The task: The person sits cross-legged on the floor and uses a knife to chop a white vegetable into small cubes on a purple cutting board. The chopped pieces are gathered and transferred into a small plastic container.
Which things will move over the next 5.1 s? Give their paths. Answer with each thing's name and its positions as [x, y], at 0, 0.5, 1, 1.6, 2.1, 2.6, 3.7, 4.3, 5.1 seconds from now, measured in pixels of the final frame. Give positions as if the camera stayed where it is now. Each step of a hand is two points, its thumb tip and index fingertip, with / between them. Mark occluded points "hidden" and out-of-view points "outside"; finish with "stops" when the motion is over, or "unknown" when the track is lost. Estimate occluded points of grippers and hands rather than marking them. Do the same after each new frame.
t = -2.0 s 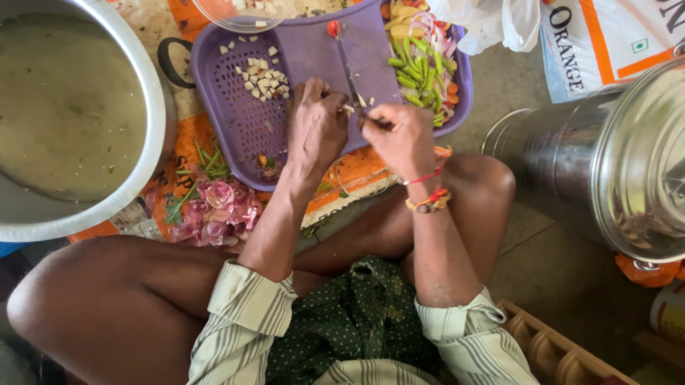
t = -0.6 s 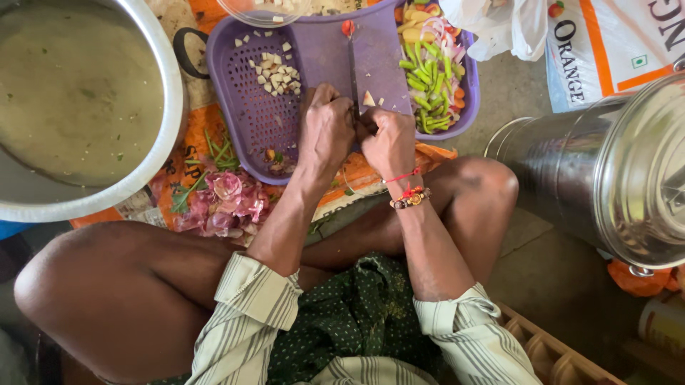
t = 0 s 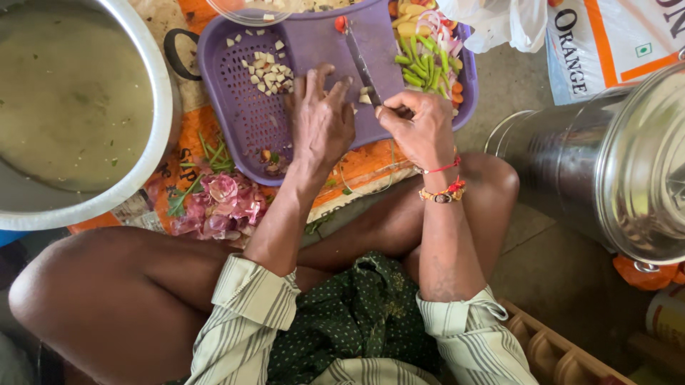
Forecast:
small steel knife with dark handle: [365, 75] [347, 78] [347, 75] [366, 71] [365, 74] [358, 77] [356, 77] [353, 77] [350, 78]
small white vegetable piece: hidden hidden hidden [364, 95] [356, 95] [359, 99] [355, 99] [352, 103] [347, 101]
left hand: [346, 109]/[347, 84] [337, 105]/[339, 93] [334, 102]/[335, 97] [364, 104]/[360, 90] [355, 105]/[348, 100] [348, 103]/[352, 98] [350, 106]/[349, 103] [346, 107]/[349, 103] [344, 105]/[341, 106]
right hand: [379, 110]/[383, 108] [362, 131]/[372, 132] [353, 121]/[352, 118] [383, 108]/[388, 109] [380, 110]/[385, 111] [371, 116]/[377, 118] [366, 119]/[368, 115] [365, 123]/[365, 120] [359, 121]/[362, 122]

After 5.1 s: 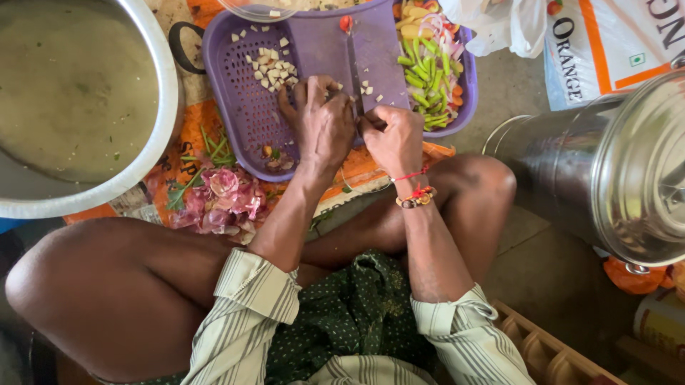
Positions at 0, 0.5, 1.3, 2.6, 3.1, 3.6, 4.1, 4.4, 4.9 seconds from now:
small steel knife with dark handle: [355, 77] [354, 78] [358, 80] [396, 81] [398, 80] [397, 81] [393, 78] hidden hidden
left hand: [349, 103]/[345, 104] [346, 105]/[345, 107] [343, 101]/[344, 95] [269, 52]/[273, 44] [276, 153]/[275, 151] [271, 144]/[291, 134] [347, 102]/[347, 91] [521, 37]/[532, 25] outside
right hand: [363, 120]/[366, 120] [361, 120]/[362, 120] [368, 120]/[370, 118] [408, 96]/[409, 99] [406, 101]/[409, 102] [405, 104]/[409, 104] [403, 105]/[405, 104] [389, 99]/[390, 96] [391, 112]/[392, 104]

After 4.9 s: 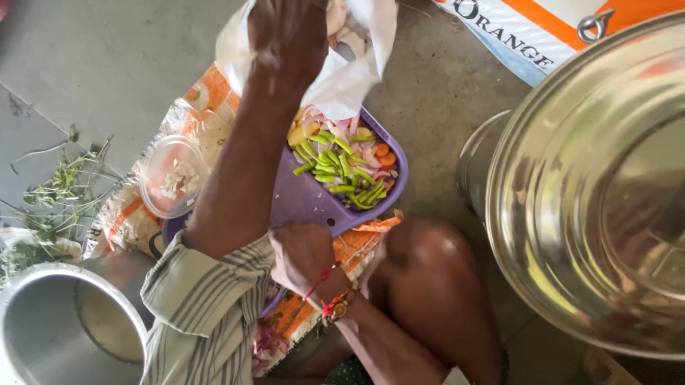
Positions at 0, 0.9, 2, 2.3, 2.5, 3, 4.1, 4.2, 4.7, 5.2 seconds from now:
small steel knife with dark handle: hidden hidden [261, 237] [240, 244] [241, 246] [243, 240] [239, 244] stops
left hand: [328, 43]/[333, 37] [317, 31]/[314, 18] [257, 274]/[247, 260] [246, 264]/[236, 249] [246, 263]/[241, 252] [250, 266]/[242, 255] [254, 268]/[253, 267] [256, 265]/[258, 268] [253, 258]/[260, 258] [247, 260]/[254, 257]
right hand: [277, 253]/[274, 246] [278, 254]/[273, 244] [288, 262]/[287, 251] [265, 272]/[268, 263] [265, 272]/[267, 265] [272, 269]/[272, 266] [267, 268]/[267, 264] [268, 268]/[268, 264] [267, 273]/[267, 270] [265, 275]/[266, 273]

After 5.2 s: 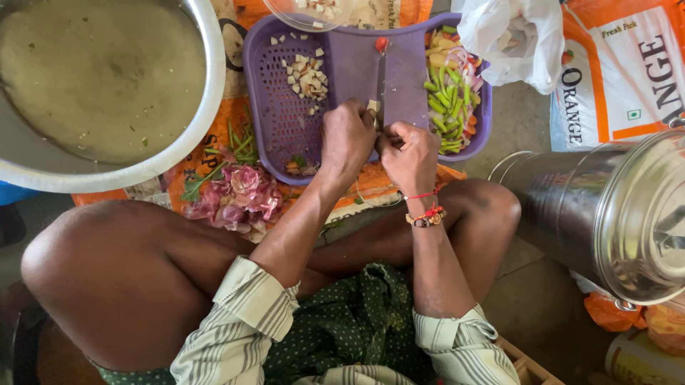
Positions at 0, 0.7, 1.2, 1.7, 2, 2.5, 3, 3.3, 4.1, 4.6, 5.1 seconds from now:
small steel knife with dark handle: [381, 93] [380, 89] [420, 91] [418, 84] [424, 84] [424, 86] [425, 87] [418, 89] [393, 90] stops
white vegetable wedge with brown skin: [372, 109] [374, 106] [380, 109] [384, 101] [386, 102] [383, 110] stops
left hand: [367, 110]/[366, 113] [369, 116]/[367, 115] [379, 122]/[374, 108] [409, 130]/[397, 106] [396, 121]/[385, 119] [378, 112]/[363, 114] [386, 125]/[372, 102] [387, 122]/[377, 102] [382, 116]/[380, 108] stops
right hand: [382, 133]/[382, 132] [375, 133]/[379, 131] [432, 119]/[431, 120] [432, 111]/[435, 114] [435, 110]/[436, 113] [435, 111]/[439, 113] [434, 112]/[438, 114] [425, 117]/[429, 119] [397, 131]/[404, 138] [403, 134]/[405, 133] [403, 129]/[403, 129]

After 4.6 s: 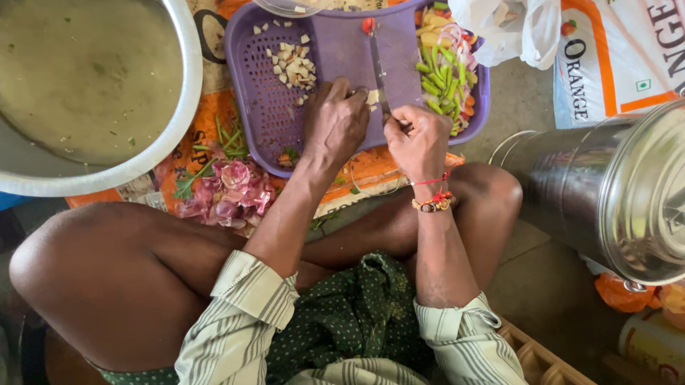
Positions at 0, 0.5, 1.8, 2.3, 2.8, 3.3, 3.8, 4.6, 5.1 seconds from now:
left hand: [364, 106]/[364, 99] [366, 103]/[364, 93] [358, 102]/[362, 96] [355, 102]/[365, 97] [357, 106]/[364, 99] [361, 98]/[365, 98] [355, 104]/[362, 95] [351, 100]/[362, 92] [360, 104]/[367, 90]
right hand: [390, 121]/[392, 120] [390, 115]/[390, 115] [383, 126]/[387, 126] [386, 116]/[390, 118] [372, 119]/[376, 120] [380, 117]/[382, 118] [374, 121]/[374, 121] [368, 120]/[372, 121] [377, 122]/[380, 123]

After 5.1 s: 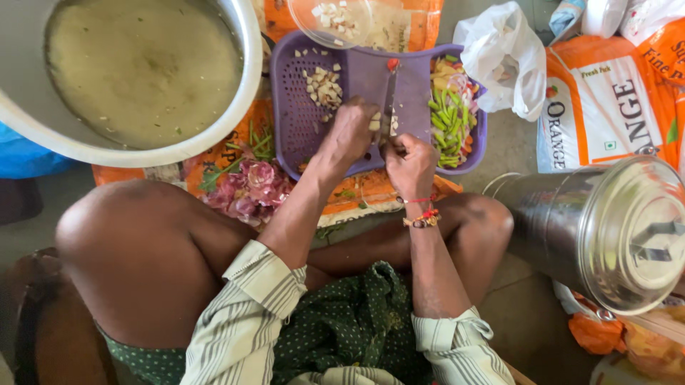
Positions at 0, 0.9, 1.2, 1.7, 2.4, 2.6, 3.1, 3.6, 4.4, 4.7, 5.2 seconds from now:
small steel knife with dark handle: [389, 105] [381, 108] [386, 107] [389, 106] [381, 103] [378, 100] [378, 100] [389, 102] [429, 101] [430, 104] [440, 100]
left hand: [373, 127]/[380, 115] [364, 128]/[375, 123] [364, 130]/[379, 118] [370, 129]/[375, 125] [368, 124]/[374, 118] [365, 125]/[375, 117] [364, 107]/[373, 103] [358, 116]/[389, 88] [388, 129]/[393, 111] [401, 128]/[402, 116] [339, 76]/[350, 65]
right hand: [387, 144]/[389, 145] [376, 145]/[380, 145] [377, 148]/[380, 148] [387, 142]/[389, 145] [373, 140]/[377, 140] [373, 140]/[375, 142] [368, 141]/[373, 143] [383, 142]/[386, 130] [440, 121]/[440, 116] [442, 126]/[444, 122] [450, 120]/[452, 118]

